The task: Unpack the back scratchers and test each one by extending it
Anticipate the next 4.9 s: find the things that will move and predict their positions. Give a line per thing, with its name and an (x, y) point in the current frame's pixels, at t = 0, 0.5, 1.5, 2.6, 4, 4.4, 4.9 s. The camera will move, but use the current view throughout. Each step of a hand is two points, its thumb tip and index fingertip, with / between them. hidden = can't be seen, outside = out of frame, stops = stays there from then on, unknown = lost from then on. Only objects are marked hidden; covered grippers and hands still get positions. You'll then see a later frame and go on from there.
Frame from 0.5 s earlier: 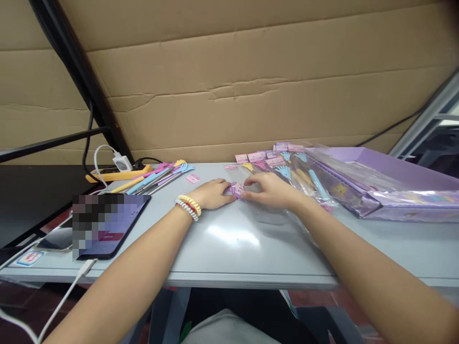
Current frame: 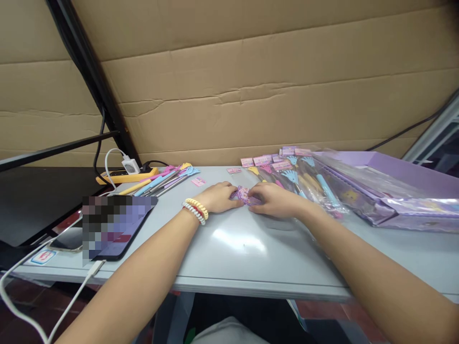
empty clear plastic sleeve: (269, 220) (269, 220) hidden (261, 207) (218, 238) stops
pink label card with white back: (234, 170) (234, 170) (234, 170) (225, 167) (248, 189) stops
left hand: (245, 203)/(237, 197) (242, 201)/(240, 198) (233, 207)/(245, 200) (234, 177)/(231, 175) (247, 197)/(254, 179) (248, 194)/(248, 181) (249, 194)/(248, 185)
right hand: (251, 207)/(249, 202) (256, 206)/(250, 201) (260, 206)/(248, 197) (254, 206)/(242, 203) (259, 186)/(254, 184) (258, 189)/(255, 187) (256, 186)/(259, 192)

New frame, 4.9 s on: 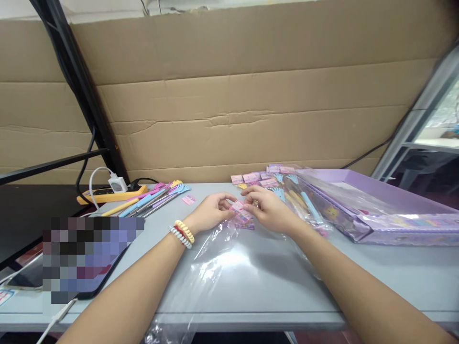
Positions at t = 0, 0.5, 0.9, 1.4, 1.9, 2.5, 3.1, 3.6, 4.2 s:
empty clear plastic sleeve: (205, 266) (216, 251) (218, 248) (233, 248) (251, 240) (309, 164) (349, 196) (345, 197) (345, 197)
pink label card with white back: (237, 205) (268, 178) (244, 208) stops
left hand: (239, 213)/(238, 203) (219, 195)/(217, 189) (227, 198)/(221, 193) (242, 208)/(236, 203) (225, 187)/(220, 195) (218, 181)/(214, 184) (221, 186)/(217, 190) (223, 203)/(223, 206) (230, 203)/(227, 210)
right hand: (245, 205)/(249, 211) (268, 175)/(272, 186) (252, 201)/(256, 210) (239, 197)/(243, 208) (236, 207)/(235, 190) (316, 159)/(321, 154) (361, 178)/(365, 178) unknown

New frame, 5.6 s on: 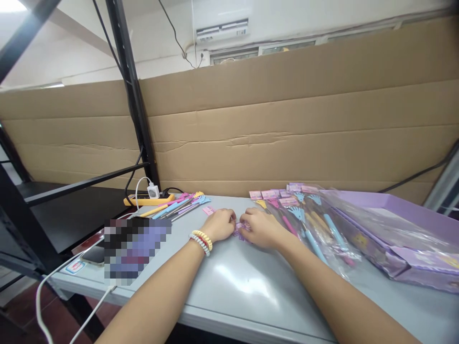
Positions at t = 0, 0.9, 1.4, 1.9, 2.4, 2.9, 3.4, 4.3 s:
pile of pink and purple label cards: (240, 230) (239, 228) (241, 229) (241, 232) (242, 230) (243, 230) (242, 231) (252, 234)
left hand: (231, 221)/(235, 221) (234, 224)/(230, 225) (235, 224)/(233, 228) (236, 225)/(233, 227) (236, 226)/(232, 229) (237, 224)/(233, 227) (237, 218)/(228, 216) (247, 226)/(241, 217)
right hand: (242, 227)/(244, 227) (241, 233)/(242, 231) (242, 234)/(242, 231) (242, 234)/(243, 233) (241, 235)/(243, 233) (244, 230)/(243, 226) (244, 225)/(246, 223) (292, 214)/(292, 211)

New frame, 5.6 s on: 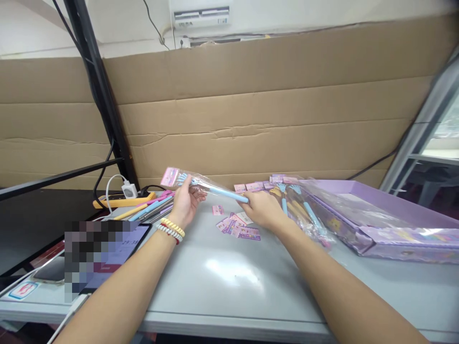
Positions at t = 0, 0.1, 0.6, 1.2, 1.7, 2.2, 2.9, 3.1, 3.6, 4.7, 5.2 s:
light blue telescopic back scratcher: (214, 189) (211, 190) (203, 193) (208, 193) (209, 193) (208, 192) (209, 193) (211, 194) (225, 190) (243, 191) (248, 184)
clear plastic sleeve with pink header: (206, 185) (204, 186) (196, 189) (198, 186) (199, 187) (198, 186) (199, 187) (198, 188) (193, 185) (184, 183) (226, 239)
left hand: (194, 176)/(197, 183) (207, 182)/(206, 185) (211, 186)/(208, 190) (214, 186)/(210, 189) (215, 187)/(211, 190) (213, 185)/(210, 190) (215, 188)/(214, 192) (211, 185)/(213, 191) (198, 180)/(200, 186) (173, 181)/(179, 180) (225, 207)/(219, 216)
right hand: (242, 201)/(245, 205) (239, 204)/(242, 209) (240, 203)/(243, 201) (241, 203)/(236, 204) (243, 201)/(238, 201) (238, 200)/(235, 197) (238, 202)/(235, 204) (240, 201)/(238, 202) (252, 196)/(250, 197) (246, 199)/(251, 204) (247, 191)/(248, 199)

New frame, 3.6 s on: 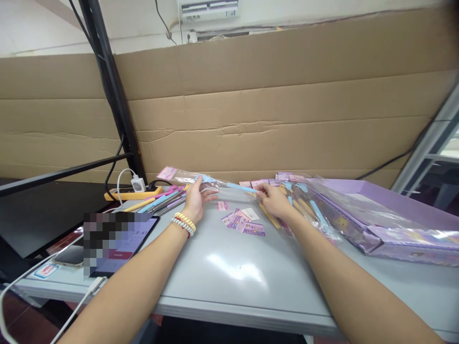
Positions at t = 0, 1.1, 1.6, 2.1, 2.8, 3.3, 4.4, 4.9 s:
light blue telescopic back scratcher: (231, 185) (248, 187) (254, 180) (245, 182) (250, 190) (241, 190) (234, 199) (236, 196)
clear plastic sleeve with pink header: (200, 180) (191, 178) (231, 232) (216, 240) stops
left hand: (204, 175)/(206, 181) (179, 175)/(185, 175) (231, 203)/(224, 211) (230, 208)/(226, 202) (234, 203)/(238, 201) (220, 198)/(226, 195) (235, 202)/(236, 209) (240, 200)/(243, 205)
right hand: (257, 193)/(254, 194) (251, 195)/(256, 200) (252, 188)/(253, 196) (244, 191)/(253, 202) (237, 192)/(236, 199) (251, 184)/(253, 189) (234, 197)/(240, 212) (238, 191)/(245, 205)

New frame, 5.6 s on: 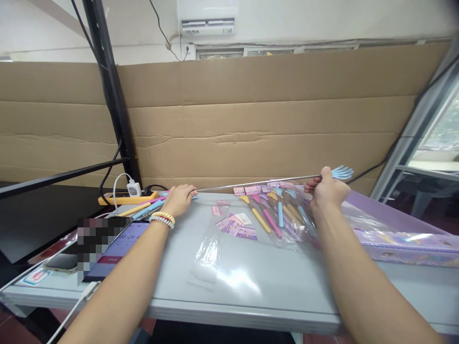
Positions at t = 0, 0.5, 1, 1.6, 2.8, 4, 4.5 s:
light blue telescopic back scratcher: (258, 183) (271, 183) (300, 175) (302, 175) (281, 184) (253, 189) (249, 188)
left hand: (195, 191)/(195, 195) (189, 190)/(190, 190) (213, 196)/(212, 198) (209, 191)/(202, 202) (196, 197)/(195, 196) (168, 193)/(170, 192) (206, 198)/(203, 190)
right hand: (325, 169)/(317, 178) (361, 174)/(347, 177) (270, 173)/(262, 183) (271, 170)/(265, 181) (275, 174)/(269, 184) unknown

